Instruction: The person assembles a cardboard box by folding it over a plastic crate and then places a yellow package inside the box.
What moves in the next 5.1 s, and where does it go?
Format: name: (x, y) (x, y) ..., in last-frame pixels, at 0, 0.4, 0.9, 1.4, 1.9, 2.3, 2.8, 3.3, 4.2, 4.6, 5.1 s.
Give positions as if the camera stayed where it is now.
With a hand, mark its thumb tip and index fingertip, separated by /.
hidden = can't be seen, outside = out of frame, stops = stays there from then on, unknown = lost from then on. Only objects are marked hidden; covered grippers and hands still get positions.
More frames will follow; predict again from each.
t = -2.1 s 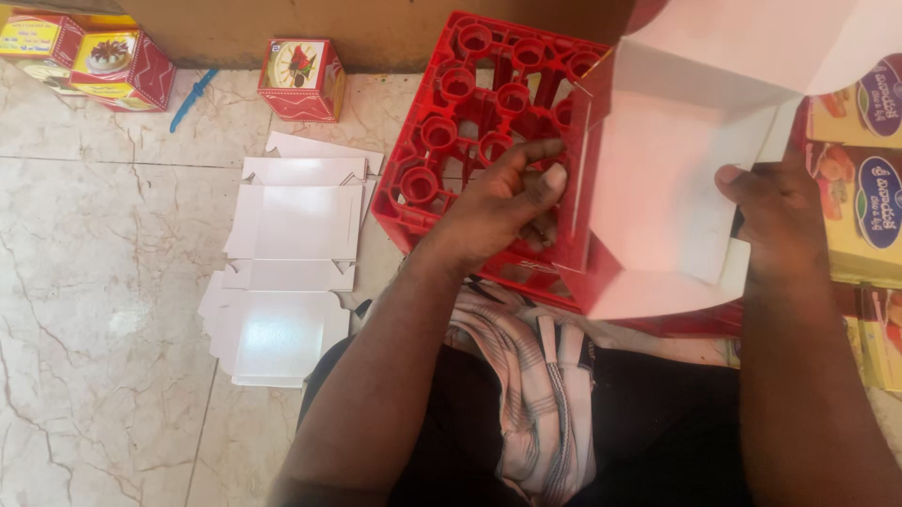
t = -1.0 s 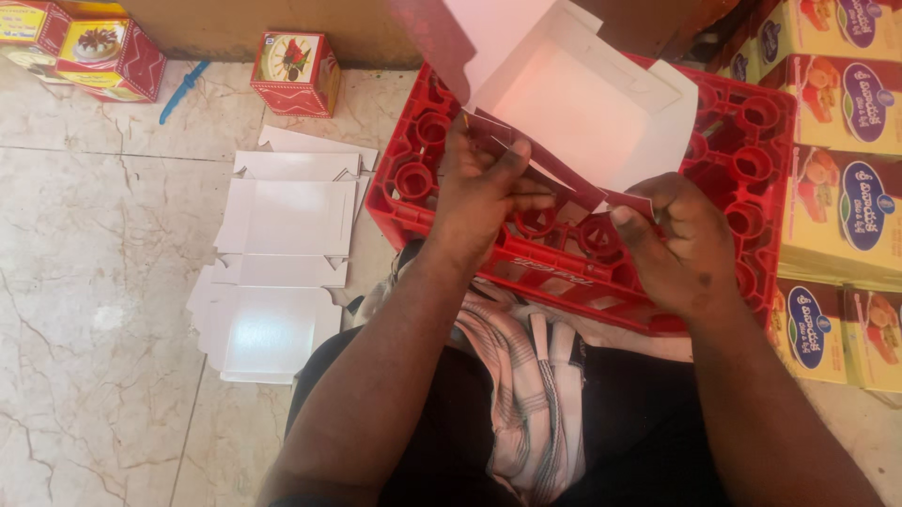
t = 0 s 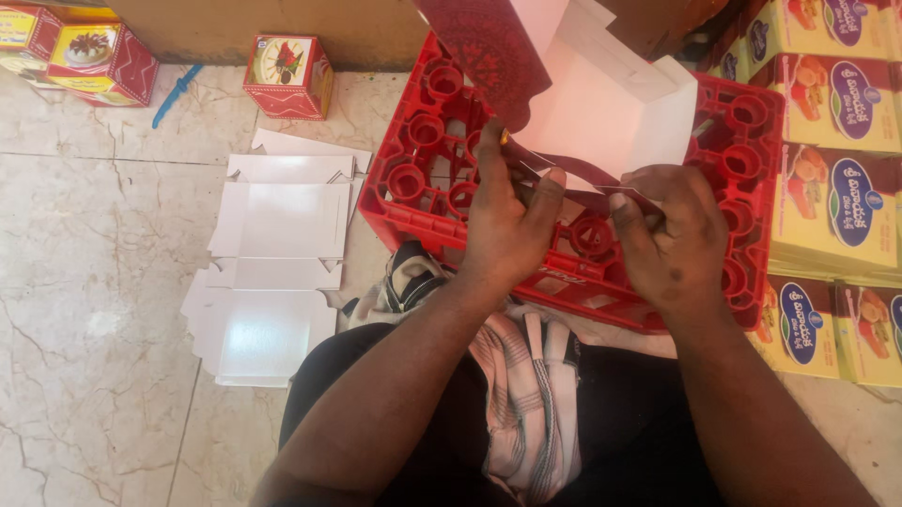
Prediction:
yellow and maroon cardboard sweet box: (592, 113) (606, 120) (551, 147) (568, 123) (596, 105) (594, 104) (576, 112) (588, 160) (582, 133) (578, 134) (570, 131)
left hand: (554, 173)/(495, 115) (567, 190)/(514, 117) (463, 118)/(410, 117) (451, 126)/(415, 102) (557, 190)/(574, 117) (557, 197)/(587, 132) (588, 196)/(530, 148) (584, 218)/(576, 182) (554, 194)/(527, 185) (554, 196)/(516, 180) (533, 173)/(529, 153)
right hand: (620, 196)/(631, 186) (602, 204)/(614, 199) (589, 228)/(601, 212) (628, 181)/(668, 140) (611, 187)/(684, 117) (613, 197)/(681, 126) (580, 232)/(590, 214) (702, 176)/(756, 131) (655, 174)/(661, 148) (655, 174)/(646, 159) (604, 198)/(618, 169)

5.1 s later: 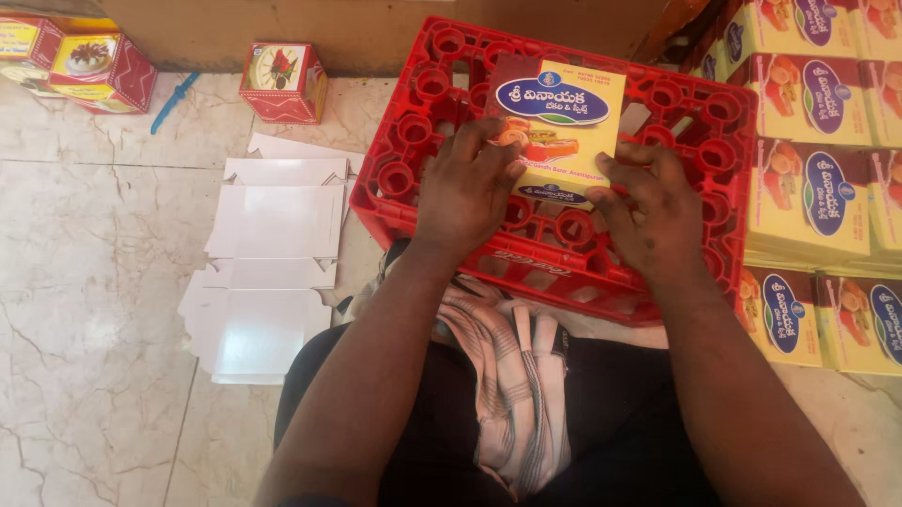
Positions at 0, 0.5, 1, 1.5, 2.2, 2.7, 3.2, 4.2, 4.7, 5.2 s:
yellow and maroon cardboard sweet box: (555, 127) (601, 152) (585, 186) (585, 189) (584, 185) (596, 150) (584, 147) (598, 141) outside outside
left hand: (520, 167)/(516, 148) (510, 171)/(513, 151) (613, 226)/(558, 101) (590, 214)/(567, 113) (596, 202)/(559, 117) (543, 170)/(529, 135) (541, 193)/(531, 135) (554, 210)/(534, 136) (551, 227)/(542, 162) (547, 215)/(537, 187)
right hand: (590, 191)/(602, 162) (663, 148)/(664, 113) (565, 234)/(701, 119) (586, 249)/(680, 120) (571, 267)/(668, 130) (673, 171)/(732, 94) (589, 215)/(630, 135) (580, 224)/(621, 142) (848, 366)/outside (827, 348)/outside

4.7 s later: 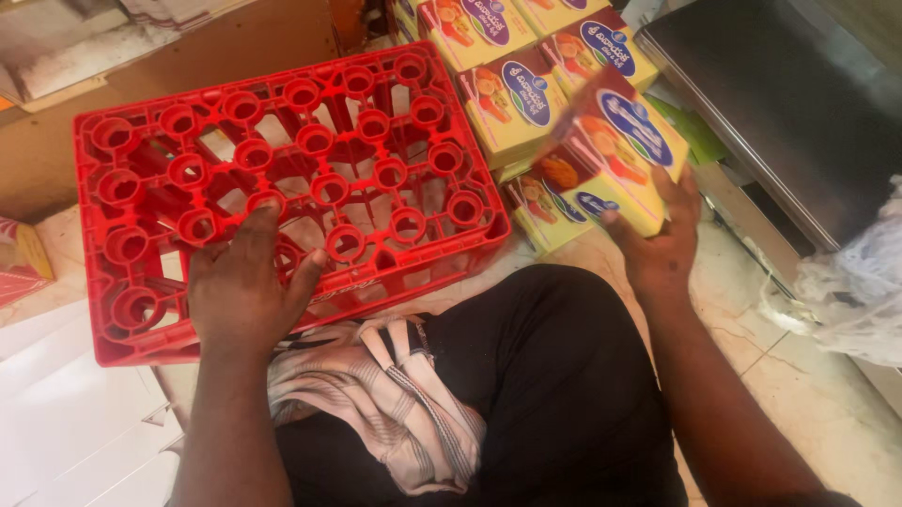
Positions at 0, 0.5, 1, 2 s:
yellow and maroon cardboard sweet box: (617, 149) (642, 159) (636, 142) (531, 195)
left hand: (321, 255)/(268, 205) (310, 247)/(286, 227) (312, 249)/(286, 226) (146, 289)/(123, 276)
right hand: (604, 217)/(657, 173) (609, 202)/(663, 174) (606, 183)/(663, 150) (338, 225)/(327, 173)

